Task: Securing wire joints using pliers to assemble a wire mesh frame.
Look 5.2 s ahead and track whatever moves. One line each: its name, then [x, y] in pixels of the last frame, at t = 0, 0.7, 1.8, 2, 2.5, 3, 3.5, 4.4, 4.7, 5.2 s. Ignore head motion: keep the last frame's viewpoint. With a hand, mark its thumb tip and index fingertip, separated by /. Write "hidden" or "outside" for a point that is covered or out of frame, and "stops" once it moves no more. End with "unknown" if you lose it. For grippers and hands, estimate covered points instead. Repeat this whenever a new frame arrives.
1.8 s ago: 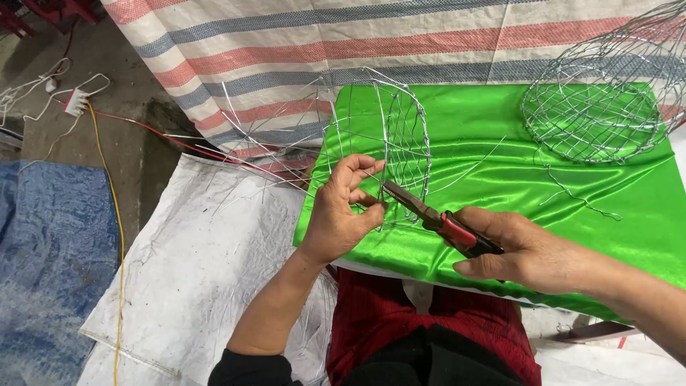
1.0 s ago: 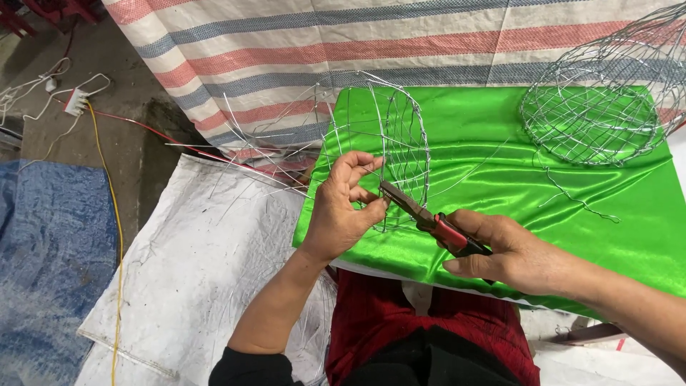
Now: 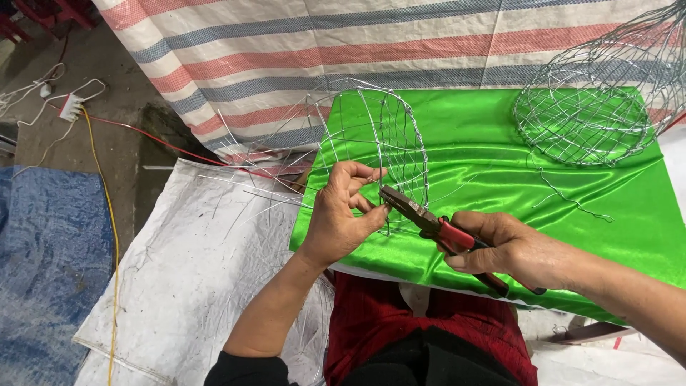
red and black pliers: [442, 234] [443, 225] [439, 232] [448, 231] [451, 239] [436, 269] [436, 271] [434, 272] [439, 269] [426, 271]
left hand: [385, 212]/[370, 181] [389, 208]/[370, 175] [385, 210]/[370, 178] [384, 201]/[369, 173] [401, 211]/[382, 175] [383, 239]/[380, 204] [385, 240]/[382, 217] [376, 239]/[379, 204] [383, 228]/[364, 200] [382, 235]/[375, 203]
right hand: [451, 264]/[442, 255] [451, 262]/[464, 252] [444, 261]/[451, 256] [464, 267]/[443, 254] [486, 265]/[450, 253] [477, 285]/[427, 288] [470, 288]/[470, 293] [477, 298]/[465, 292] [480, 296]/[467, 291] [460, 291]/[457, 294]

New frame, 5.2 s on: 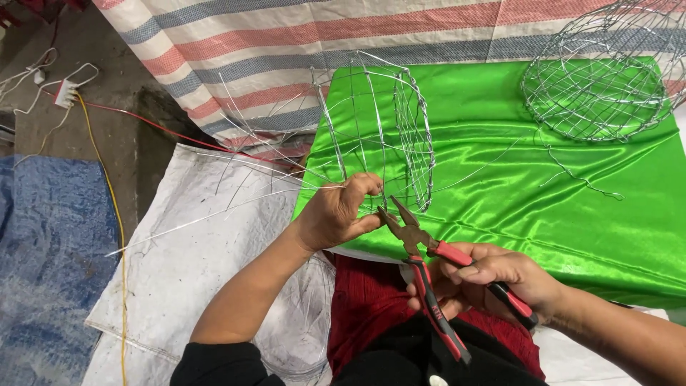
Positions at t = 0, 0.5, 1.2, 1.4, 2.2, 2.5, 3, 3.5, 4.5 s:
red and black pliers: [426, 255] [425, 254] [423, 254] [422, 254] [428, 255] [428, 255] [500, 219] [512, 216] [512, 216]
unfinished open wire basket frame: [379, 137] [378, 135] [373, 135] [371, 136] [372, 139] [374, 138] [381, 124] [407, 122] [399, 96]
left hand: [381, 219]/[374, 186] [378, 217]/[372, 190] [379, 218]/[371, 192] [377, 218]/[371, 195] [380, 217]/[375, 200] [382, 214]/[374, 201] [380, 176]/[360, 155] [395, 177]/[390, 152] [367, 128]/[346, 112]
right hand: [460, 276]/[457, 278] [457, 275]/[454, 276] [444, 277]/[420, 279] [444, 279]/[421, 282] [448, 279]/[428, 275] [451, 278]/[437, 280] [500, 248]/[521, 247] [494, 188]/[511, 165] [420, 117]/[426, 110]

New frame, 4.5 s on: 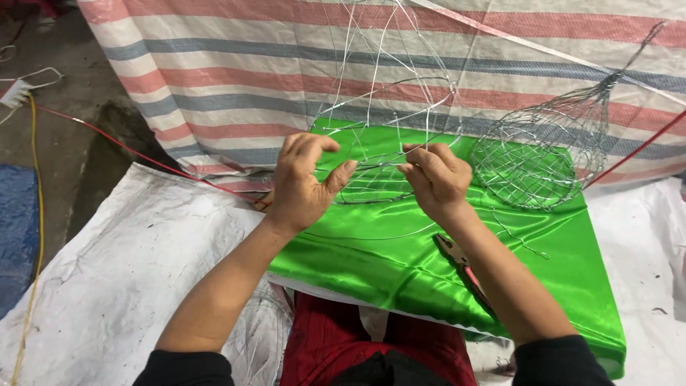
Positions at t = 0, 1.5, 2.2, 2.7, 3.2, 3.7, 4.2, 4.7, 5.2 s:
unfinished open wire basket frame: [384, 145] [357, 184] [355, 186] [356, 183] [357, 179] [357, 180] [359, 177] [366, 178] [368, 176]
left hand: [355, 168]/[337, 152] [367, 258]/[361, 238] [378, 262]/[360, 242] [371, 262]/[356, 242] [346, 240]/[359, 242] [346, 236]/[354, 245] [333, 244]/[335, 247] [352, 228]/[341, 239] [353, 220]/[353, 220]
right hand: [399, 164]/[404, 160] [385, 260]/[376, 251] [366, 233]/[365, 238] [354, 217]/[364, 223] [353, 211]/[365, 223] [351, 206]/[364, 221] [348, 197]/[362, 212] [342, 209]/[354, 216] [350, 220]/[352, 211]

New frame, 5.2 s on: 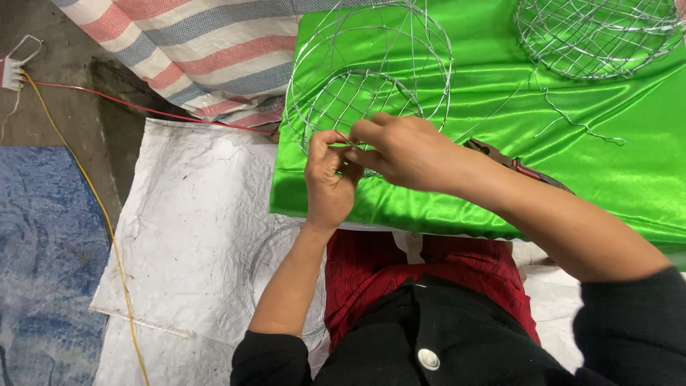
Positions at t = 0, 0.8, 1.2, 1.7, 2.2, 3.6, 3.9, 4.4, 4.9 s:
red and black pliers: [512, 166] [511, 172] [546, 160] [442, 225] [409, 198] [402, 194] [406, 199] stops
unfinished open wire basket frame: [367, 92] [368, 91] [364, 89] [358, 93] [352, 95] stops
left hand: [359, 153]/[359, 153] [358, 147]/[360, 148] [358, 148]/[359, 148] [361, 153]/[364, 150] [359, 163]/[362, 158] [361, 159]/[363, 162] [358, 158]/[362, 161] [361, 158]/[365, 159] [366, 166]/[367, 161]
right hand: [352, 156]/[354, 143] [501, 193]/[522, 182] [556, 156]/[539, 167] [461, 247]/[465, 249] [417, 212]/[427, 216] [407, 201]/[421, 210] [410, 206]/[422, 209] [421, 219]/[424, 213] [431, 209]/[420, 214]

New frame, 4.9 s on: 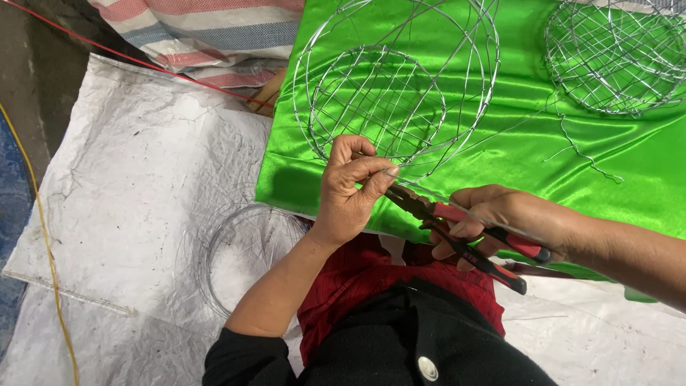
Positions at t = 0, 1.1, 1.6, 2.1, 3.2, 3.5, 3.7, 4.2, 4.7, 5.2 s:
red and black pliers: [442, 219] [443, 223] [443, 223] [451, 227] [444, 219] [445, 219] [445, 220] [444, 221] [440, 221] [454, 226]
left hand: [393, 174]/[395, 168] [394, 177]/[397, 172] [393, 172]/[397, 168] [398, 177]/[401, 173] [402, 183]/[406, 180] [404, 187]/[406, 182] [404, 188]/[407, 183] [404, 185]/[405, 188] [398, 180]/[400, 178] [401, 161]/[399, 165]
right hand: [458, 233]/[439, 233] [454, 236]/[448, 239] [453, 244]/[443, 240] [467, 248]/[453, 245] [455, 231]/[448, 231] [456, 229]/[455, 232] [454, 231]/[455, 233] [456, 233]/[447, 231] [443, 239]/[444, 234] [461, 245]/[467, 240]

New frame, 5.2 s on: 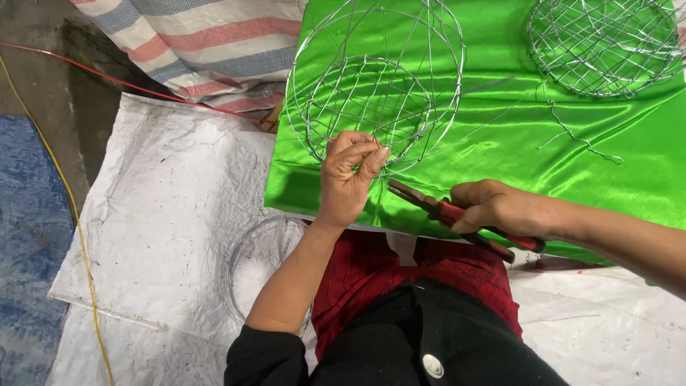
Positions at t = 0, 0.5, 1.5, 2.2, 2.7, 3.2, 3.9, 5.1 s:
red and black pliers: [446, 212] [436, 203] [429, 199] [446, 211] [431, 200] [430, 198] [444, 205] [375, 181]
unfinished open wire basket frame: [373, 92] [375, 91] [373, 85] [379, 93] [380, 91] [379, 88] [378, 79] [352, 49]
left hand: [386, 153]/[387, 157] [388, 153]/[389, 155] [386, 148]/[391, 157] [387, 144]/[389, 152] [386, 146]/[389, 156] [386, 146]/[388, 157] [378, 105]/[380, 125] [272, 64]/[291, 82]
right hand: [453, 230]/[459, 225] [442, 215]/[453, 211] [430, 213]/[426, 210] [451, 226]/[462, 224] [437, 211]/[442, 211] [435, 211]/[432, 210] [445, 220]/[440, 219] [398, 180]/[377, 189]

